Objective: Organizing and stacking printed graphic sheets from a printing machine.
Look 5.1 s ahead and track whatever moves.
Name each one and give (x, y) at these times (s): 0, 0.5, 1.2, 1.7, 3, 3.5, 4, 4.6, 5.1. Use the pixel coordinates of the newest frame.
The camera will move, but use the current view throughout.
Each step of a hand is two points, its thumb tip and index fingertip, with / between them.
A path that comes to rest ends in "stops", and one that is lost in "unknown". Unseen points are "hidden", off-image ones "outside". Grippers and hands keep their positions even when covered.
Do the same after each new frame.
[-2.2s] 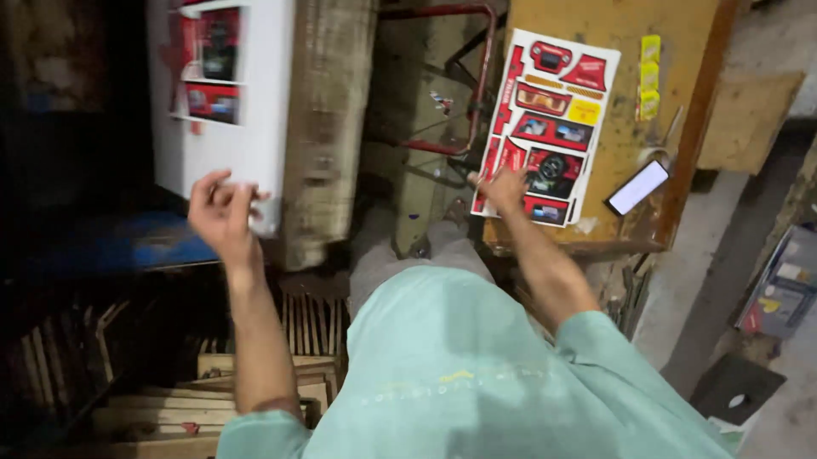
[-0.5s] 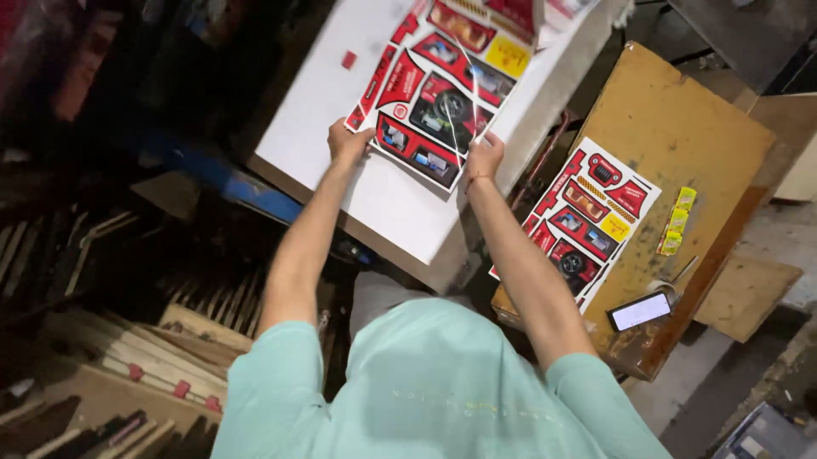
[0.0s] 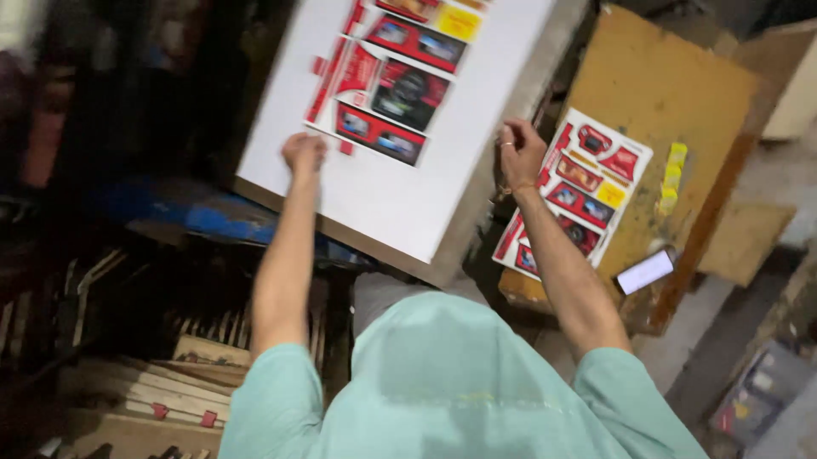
red car sticker sheet: (578, 201) (605, 187) (614, 199) (479, 117) hidden hidden hidden hidden hidden
red car sticker sheet: hidden hidden (603, 171) (603, 171) (575, 183) (583, 182) (594, 149) (393, 47) (343, 72)
left hand: (321, 137)/(308, 132) (461, 208)/(456, 198) (586, 233)/(577, 222) (386, 168)/(380, 153) (443, 205)/(437, 196) (552, 228)/(546, 225) (524, 204)/(522, 186) (332, 112)/(320, 109) (295, 134)/(279, 129)
right hand: (500, 133)/(500, 125) (509, 228)/(517, 230) (576, 238)/(575, 225) (512, 157)/(513, 126) (517, 219)/(511, 220) (558, 236)/(564, 229) (579, 204)/(573, 175) (446, 105)/(453, 89) (510, 145)/(518, 145)

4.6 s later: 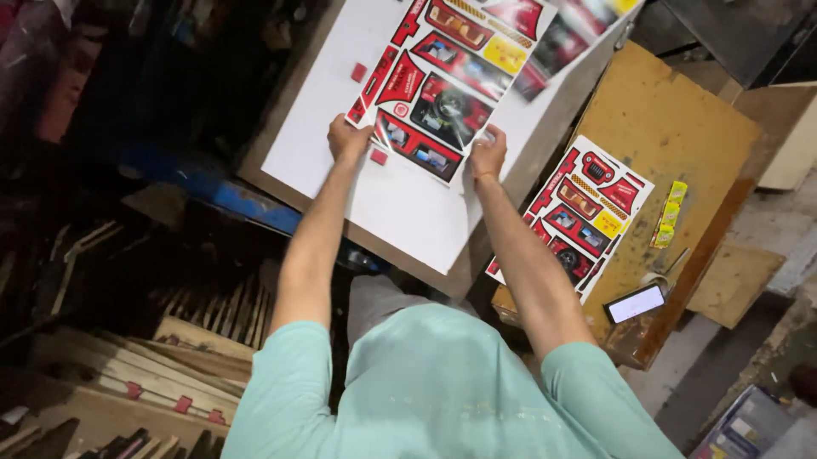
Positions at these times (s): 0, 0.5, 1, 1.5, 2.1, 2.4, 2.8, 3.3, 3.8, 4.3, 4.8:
red car sticker sheet: (444, 79) (393, 93) (393, 93) (393, 93) (393, 93) hidden hidden hidden hidden hidden hidden
red car sticker sheet: (577, 223) (577, 223) (575, 229) (576, 225) (586, 230) (591, 227) (586, 227) (582, 226) (582, 226) (573, 233) (445, 72)
left hand: (372, 127)/(361, 122) (333, 142)/(319, 134) (497, 264)/(495, 251) (521, 279)/(512, 266) (517, 259)/(517, 261) (525, 265)/(526, 266) (529, 264)/(527, 268) (518, 261)/(519, 262) (538, 290)/(533, 264) (576, 260)/(577, 239) (364, 130)/(352, 125)
right hand: (480, 140)/(490, 127) (535, 189)/(543, 190) (514, 261)/(518, 267) (517, 259)/(528, 265) (532, 258)/(536, 269) (536, 270)/(542, 272) (535, 274)/(538, 272) (532, 274)/(533, 271) (538, 268)/(534, 267) (572, 269)/(562, 260) (472, 158)/(483, 142)

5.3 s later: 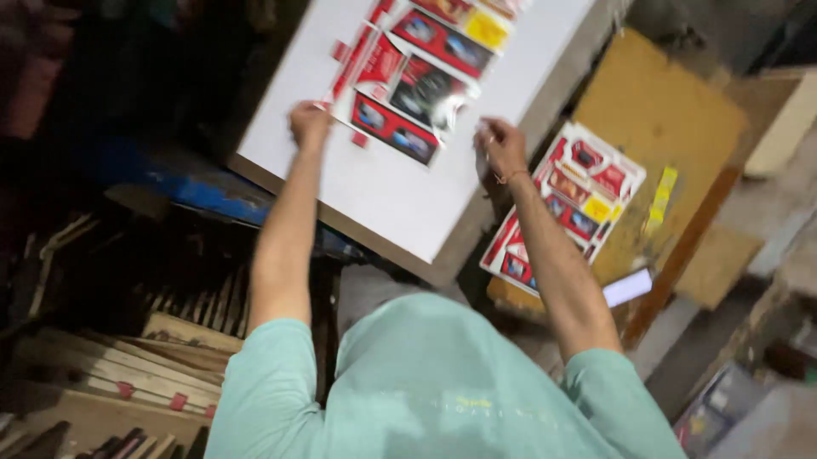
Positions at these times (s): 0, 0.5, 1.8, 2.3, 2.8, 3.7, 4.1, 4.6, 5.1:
red car sticker sheet: (424, 64) hidden (341, 101) (341, 101) hidden hidden hidden hidden hidden
red car sticker sheet: (568, 210) (598, 232) (581, 236) (440, 69) (321, 75) (321, 75) (321, 75) (321, 75) hidden
red car sticker sheet: hidden hidden hidden (555, 223) (555, 223) (601, 235) (603, 243) (402, 76) (376, 99)
left hand: (330, 109)/(317, 106) (406, 207)/(398, 198) (538, 270)/(525, 250) (357, 107)/(345, 104) (274, 98)/(255, 84) (517, 262)/(518, 252) (511, 236)/(510, 222) (339, 116)/(325, 112) (301, 122)/(284, 112)
right hand: (489, 131)/(486, 124) (507, 263)/(522, 267) (560, 272)/(568, 260) (475, 120)/(493, 108) (495, 148)/(501, 137) (538, 285)/(546, 274) (562, 269)/(557, 243) (456, 130)/(466, 117) (530, 176)/(532, 177)

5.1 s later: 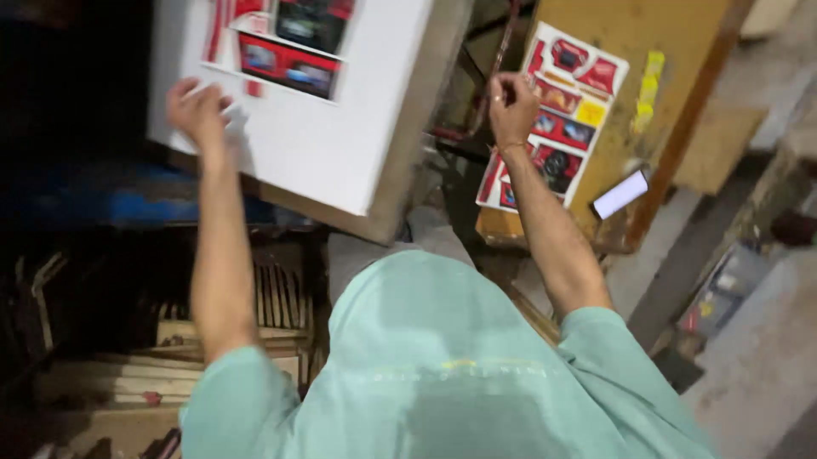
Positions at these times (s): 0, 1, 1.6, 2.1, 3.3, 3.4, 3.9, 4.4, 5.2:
red car sticker sheet: (562, 128) (544, 105) (427, 44) outside hidden hidden hidden outside hidden
red car sticker sheet: hidden hidden (538, 116) (538, 116) (540, 102) (534, 98) (516, 75) outside (18, 8)
left hand: (220, 93)/(197, 86) (532, 179)/(520, 171) (379, 134)/(370, 116) (267, 68)/(253, 65) (506, 185)/(500, 175) (509, 170)/(501, 163) (460, 141)/(457, 119) (240, 48)/(230, 49) (207, 136)/(190, 125)
right hand: (492, 91)/(495, 91) (542, 178)/(549, 170) (502, 129)/(495, 97) (401, 60)/(404, 40) (507, 177)/(505, 175) (523, 176)/(530, 168) (520, 150)/(510, 123) (381, 43)/(385, 22) (440, 165)/(467, 171)

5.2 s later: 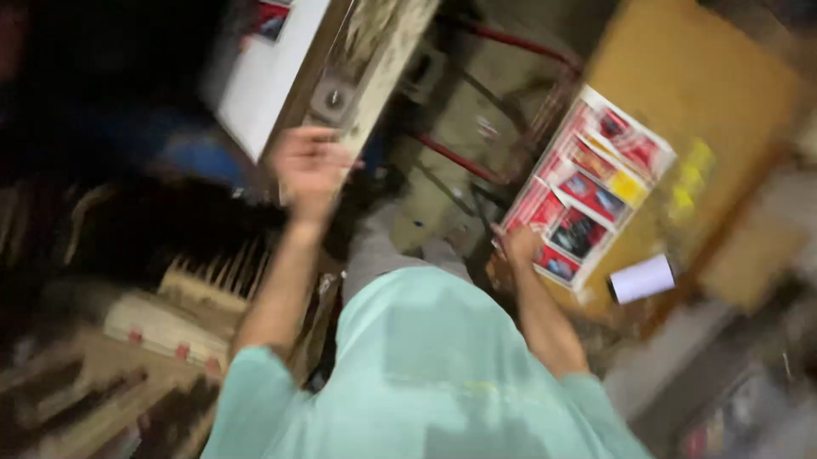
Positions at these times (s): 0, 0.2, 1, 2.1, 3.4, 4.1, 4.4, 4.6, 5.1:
red car sticker sheet: (587, 191) (561, 195) (549, 165) (391, 27) (391, 27) (391, 27) (391, 27) hidden hidden
red car sticker sheet: hidden hidden (556, 191) (556, 191) (651, 250) (409, 13) outside outside outside
red car sticker sheet: hidden hidden hidden hidden (577, 191) (577, 191) (577, 191) (577, 191) (552, 196)
left hand: (342, 143)/(333, 131) (436, 196)/(434, 187) (534, 214)/(536, 188) (297, 73)/(289, 67) (568, 255)/(573, 244) (343, 74)/(333, 67) (340, 64)/(330, 59) (315, 75)/(305, 66) (423, 181)/(419, 168)
right hand: (492, 226)/(514, 239) (481, 230)/(499, 235) (537, 236)/(529, 230) (482, 101)/(484, 94) (557, 256)/(555, 237) (465, 102)/(476, 87) (471, 101)/(471, 83) (505, 106)/(504, 99) (476, 235)/(490, 239)

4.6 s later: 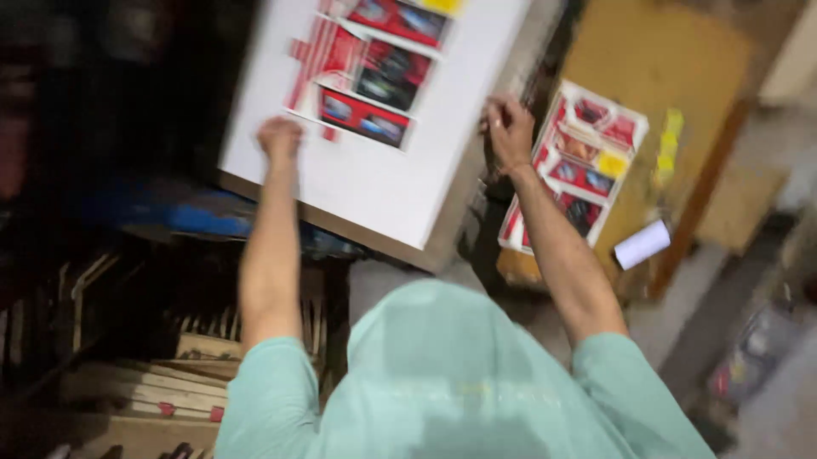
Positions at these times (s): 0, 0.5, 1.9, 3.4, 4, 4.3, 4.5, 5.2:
red car sticker sheet: (577, 172) (547, 179) (404, 64) hidden hidden (291, 70) (291, 70) hidden
red car sticker sheet: hidden hidden (561, 182) (593, 173) (595, 159) (413, 67) (378, 32) (305, 32)
left hand: (299, 120)/(289, 114) (426, 203)/(419, 191) (332, 131)/(324, 124) (526, 235)/(519, 227) (505, 189)/(506, 172) (342, 134)/(332, 123) (316, 101)/(305, 97) (299, 143)/(283, 132)
right hand: (487, 113)/(483, 106) (483, 233)/(497, 234) (451, 128)/(459, 109) (533, 233)/(533, 230) (563, 202)/(553, 174) (466, 131)/(467, 106) (430, 99)/(437, 83) (510, 187)/(520, 192)

